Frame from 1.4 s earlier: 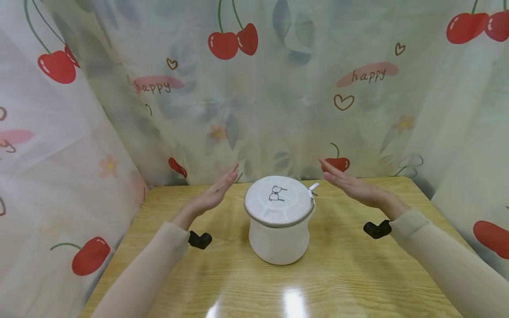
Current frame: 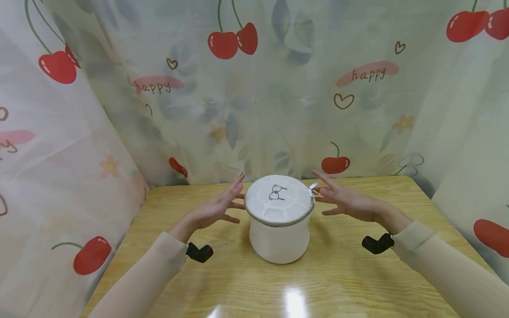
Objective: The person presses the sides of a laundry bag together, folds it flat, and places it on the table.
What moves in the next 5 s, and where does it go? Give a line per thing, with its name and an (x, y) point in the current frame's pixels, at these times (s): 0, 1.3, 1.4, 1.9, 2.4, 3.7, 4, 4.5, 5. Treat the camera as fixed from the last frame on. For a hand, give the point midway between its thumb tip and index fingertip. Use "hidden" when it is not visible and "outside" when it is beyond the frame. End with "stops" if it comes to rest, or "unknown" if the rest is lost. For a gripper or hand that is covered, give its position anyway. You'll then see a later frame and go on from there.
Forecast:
left hand: (243, 178) (258, 190) (260, 190) (263, 192) (268, 197) (265, 199) (265, 188) (278, 192) (278, 194)
right hand: (315, 179) (296, 193) (295, 193) (292, 195) (290, 200) (290, 204) (290, 204) (291, 204) (299, 208)

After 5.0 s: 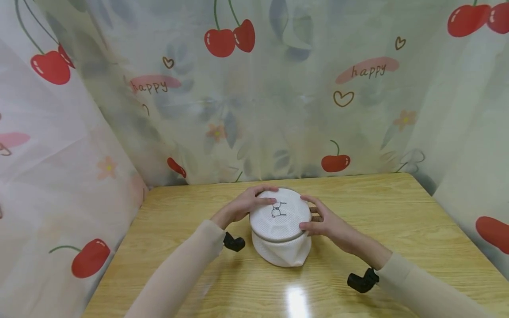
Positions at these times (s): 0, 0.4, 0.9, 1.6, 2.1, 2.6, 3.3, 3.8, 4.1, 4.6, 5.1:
left hand: (278, 194) (276, 192) (276, 192) (278, 203) (276, 208) (274, 210) (276, 207) (280, 222) unknown
right hand: (298, 208) (302, 217) (295, 223) (291, 222) (290, 226) (290, 227) (291, 228) (290, 226) (297, 223) (288, 216) unknown

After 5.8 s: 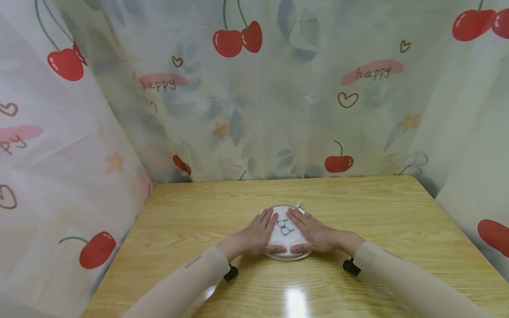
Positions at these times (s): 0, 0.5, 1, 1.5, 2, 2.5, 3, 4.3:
left hand: (280, 227) (280, 229) (280, 228) (279, 217) (290, 236) (295, 251) stops
right hand: (288, 226) (286, 228) (286, 227) (292, 206) (288, 193) (272, 210) (273, 215) (273, 215)

